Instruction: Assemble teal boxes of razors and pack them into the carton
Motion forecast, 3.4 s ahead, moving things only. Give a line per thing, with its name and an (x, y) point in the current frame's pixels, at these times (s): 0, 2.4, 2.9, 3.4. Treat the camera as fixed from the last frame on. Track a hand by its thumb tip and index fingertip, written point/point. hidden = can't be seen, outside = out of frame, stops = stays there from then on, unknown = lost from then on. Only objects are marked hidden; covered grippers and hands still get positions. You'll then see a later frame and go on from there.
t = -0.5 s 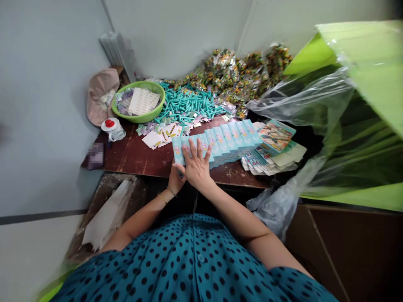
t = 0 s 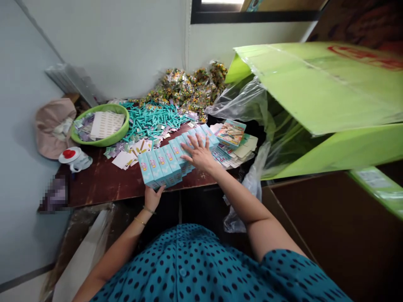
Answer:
stack of teal boxes: (178, 157) (197, 144) (180, 167) (173, 176)
right hand: (181, 156)/(181, 144) (209, 163)/(226, 140) (205, 185)/(214, 165) (214, 180)/(209, 171)

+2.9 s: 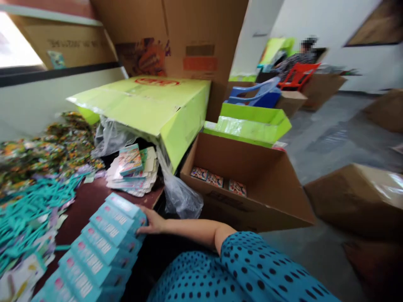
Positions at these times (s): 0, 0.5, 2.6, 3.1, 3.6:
stack of teal boxes: (88, 260) (97, 273) (61, 301) (60, 282) (67, 265)
right hand: (136, 238)/(132, 209) (142, 222)/(137, 213) outside outside outside/(22, 289)

